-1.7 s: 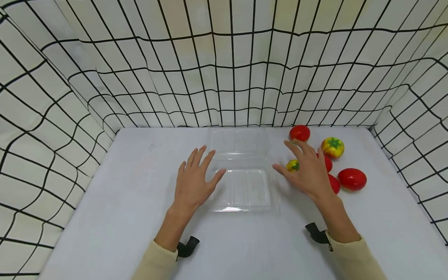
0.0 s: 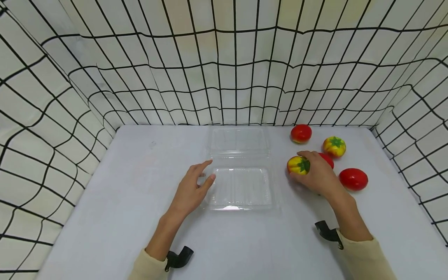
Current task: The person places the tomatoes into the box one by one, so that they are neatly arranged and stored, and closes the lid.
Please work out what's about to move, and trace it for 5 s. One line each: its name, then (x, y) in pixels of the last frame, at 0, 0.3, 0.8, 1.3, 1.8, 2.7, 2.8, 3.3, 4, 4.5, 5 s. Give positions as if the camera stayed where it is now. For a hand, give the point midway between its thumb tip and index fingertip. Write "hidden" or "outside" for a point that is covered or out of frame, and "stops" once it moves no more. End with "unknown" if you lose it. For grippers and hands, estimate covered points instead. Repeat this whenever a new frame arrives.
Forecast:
small red and yellow tomato: (298, 166) (299, 160) (287, 158) (280, 154) (269, 155) (255, 158) (254, 159) (248, 161) (239, 164) (231, 168) (231, 167)
right hand: (285, 166) (287, 156) (278, 153) (269, 151) (260, 153) (245, 157) (244, 158) (239, 160) (230, 163) (224, 166) (222, 166)

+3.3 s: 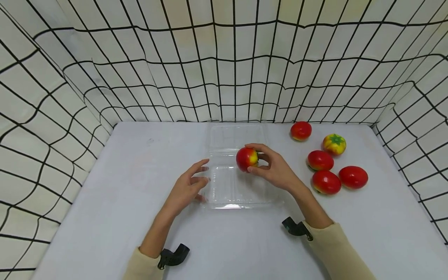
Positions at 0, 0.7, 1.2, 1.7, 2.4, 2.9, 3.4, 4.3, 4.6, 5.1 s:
small red and yellow tomato: (247, 159) (237, 162) (230, 166) (229, 165) (221, 167) stops
right hand: (238, 158) (229, 161) (223, 164) (221, 164) (213, 166) stops

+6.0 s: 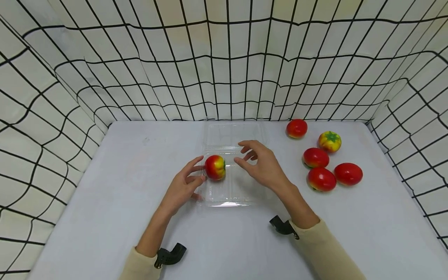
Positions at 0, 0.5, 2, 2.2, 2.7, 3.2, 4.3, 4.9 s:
right hand: (228, 153) (242, 146) (286, 143) (291, 144) (302, 147) (310, 148) (303, 155) (300, 150)

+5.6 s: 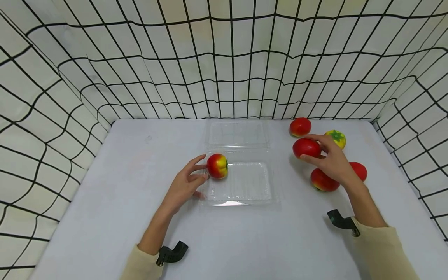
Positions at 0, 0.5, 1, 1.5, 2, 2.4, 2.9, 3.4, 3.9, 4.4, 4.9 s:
red and yellow tomato: (307, 149) (298, 151) (293, 151) (285, 153) (279, 156) (272, 159) (262, 165) (252, 169) (244, 175) (235, 179) (228, 183)
right hand: (295, 147) (287, 148) (281, 147) (273, 150) (265, 155) (259, 158) (251, 162) (243, 166) (235, 172) (228, 177) (221, 181)

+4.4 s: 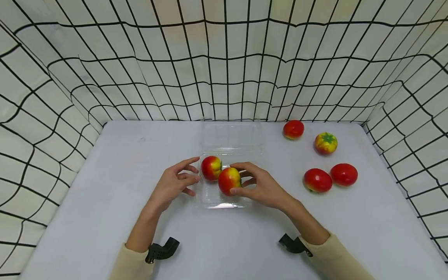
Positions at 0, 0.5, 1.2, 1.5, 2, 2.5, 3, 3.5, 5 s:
red and yellow tomato: (230, 181) (222, 185) (217, 188) (215, 189) stops
right hand: (223, 179) (216, 183) (209, 187) (207, 188) (207, 187) (204, 188) (205, 187) (219, 175) (268, 163)

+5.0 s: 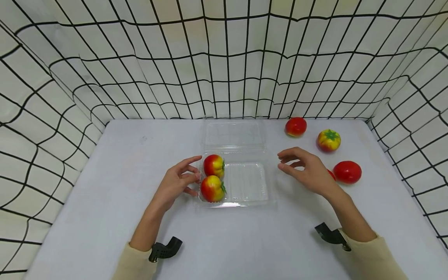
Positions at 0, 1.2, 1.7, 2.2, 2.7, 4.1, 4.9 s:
red and yellow tomato: (330, 175) (330, 175) (330, 175) (330, 175) (319, 177) (297, 161) (285, 157)
right hand: (270, 161) (303, 162) (309, 170) (307, 173) (307, 176) (287, 160) (272, 154)

